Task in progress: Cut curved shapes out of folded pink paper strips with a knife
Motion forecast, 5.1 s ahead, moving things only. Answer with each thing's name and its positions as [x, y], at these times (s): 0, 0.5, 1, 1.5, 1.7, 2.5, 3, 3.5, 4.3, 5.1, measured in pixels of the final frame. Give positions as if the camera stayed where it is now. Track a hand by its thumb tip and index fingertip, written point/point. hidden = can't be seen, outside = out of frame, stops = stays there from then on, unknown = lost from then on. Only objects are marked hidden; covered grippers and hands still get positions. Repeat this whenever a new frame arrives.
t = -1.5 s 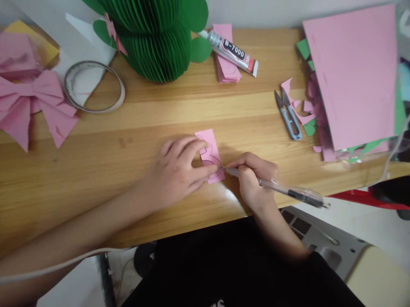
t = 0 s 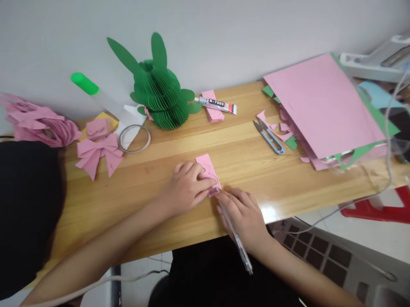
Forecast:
clear pen: [234, 232] [258, 217] [257, 204] [259, 206] [257, 205] [257, 207] [258, 206] [259, 207] [260, 205] [257, 208]
right hand: [221, 204]/[213, 194] [231, 193]/[228, 182] [222, 188]/[222, 186] [222, 190]/[222, 188] [222, 188]/[222, 186] [222, 190]/[222, 189] [223, 190]/[222, 188] [222, 192]/[221, 190] [222, 192]/[222, 189] [219, 194]/[218, 192]

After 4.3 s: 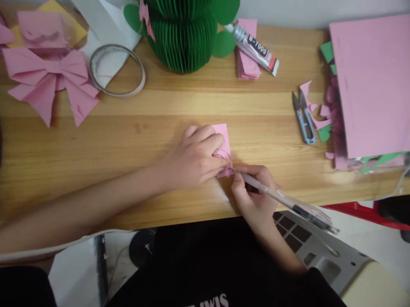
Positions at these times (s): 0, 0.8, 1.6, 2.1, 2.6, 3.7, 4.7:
clear pen: [284, 200] [281, 204] [278, 205] [272, 205] [271, 203] [291, 204] [227, 174]
left hand: [232, 167]/[219, 168] [230, 165]/[221, 167] [228, 165]/[221, 167] [227, 164]/[219, 167] [226, 163]/[220, 167] [228, 164]/[222, 167] [206, 149]/[201, 145]
right hand: [234, 175]/[235, 172] [232, 177]/[230, 175] [229, 178]/[229, 176] [225, 181]/[224, 178] [223, 180]/[222, 177] [242, 173]/[246, 168] [222, 159]/[226, 147]

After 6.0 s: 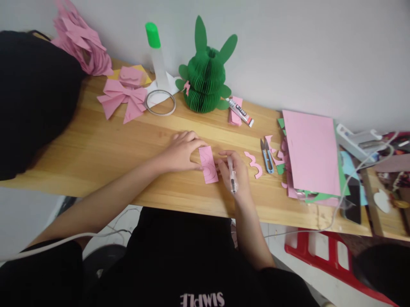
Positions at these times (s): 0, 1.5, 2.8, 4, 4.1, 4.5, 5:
clear pen: [231, 175] [330, 171] [265, 107] [259, 131] [266, 132] stops
small folded pink paper strip: [208, 165] [259, 154] [234, 111] [236, 111] [236, 111] [238, 108] [257, 101]
B-7000 glue tube: [240, 112] [246, 117] [313, 37] [216, 168] [216, 168] [223, 170] [228, 157]
left hand: [203, 168]/[207, 148] [249, 118]/[251, 110] [289, 51]/[305, 42] [208, 157]/[210, 160] [206, 155]/[210, 161] [215, 156]/[219, 162] [222, 151]/[226, 157]
right hand: [219, 160]/[219, 156] [268, 150]/[273, 151] [244, 102]/[245, 103] [246, 123]/[250, 118] [246, 122]/[250, 117] [241, 108]/[246, 103] [226, 169]/[226, 156]

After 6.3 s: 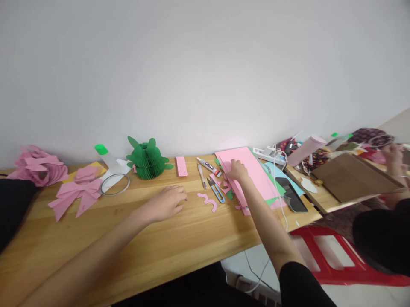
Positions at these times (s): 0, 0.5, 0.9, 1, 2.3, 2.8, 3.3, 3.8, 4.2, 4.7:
pink paper sheet: [238, 186] [195, 201] [161, 219] [172, 231] [154, 182] [153, 179] [145, 183] [142, 185] stops
right hand: [226, 171]/[230, 166] [200, 188]/[204, 199] [177, 199]/[181, 203] [174, 202]/[179, 201] [173, 147]/[190, 134] [168, 152]/[170, 141] [167, 156]/[165, 153] [169, 159]/[167, 156] stops

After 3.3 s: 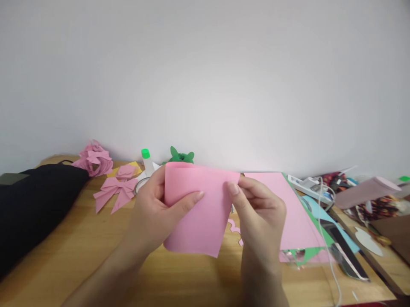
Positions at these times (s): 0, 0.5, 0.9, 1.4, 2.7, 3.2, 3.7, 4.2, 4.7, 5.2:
pink paper sheet: [200, 209] [200, 212] [199, 212] [199, 212] [199, 232] [197, 230] [199, 226] [207, 227] [211, 229] [212, 216]
left hand: [203, 186]/[190, 170] [205, 189]/[193, 176] [205, 190]/[192, 177] [204, 190]/[191, 178] [186, 193]/[183, 180] [185, 192]/[183, 179] [184, 190]/[183, 179] [189, 187]/[187, 182] [183, 179]/[186, 187] [198, 191]/[196, 195]
right hand: [227, 183]/[225, 179] [230, 188]/[231, 185] [231, 188]/[231, 186] [231, 188]/[230, 186] [230, 188]/[228, 195] [229, 188]/[229, 193] [230, 188]/[227, 193] [234, 185]/[232, 192] [237, 183]/[237, 189] [243, 178]/[240, 184]

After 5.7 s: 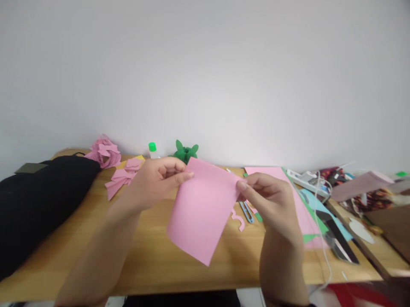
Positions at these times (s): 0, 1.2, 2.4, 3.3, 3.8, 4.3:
pink paper sheet: [202, 210] [195, 262] [195, 265] [195, 264] [194, 267] [201, 253]
left hand: [193, 174]/[186, 180] [210, 264]/[211, 246] [206, 267]/[212, 248] [174, 264]/[180, 240] [184, 251]/[186, 236] [200, 231]/[201, 238]
right hand: [237, 183]/[238, 194] [220, 288]/[215, 301] [220, 257]/[220, 241] [224, 260]/[221, 241] [201, 247]/[200, 243] [208, 235]/[202, 239]

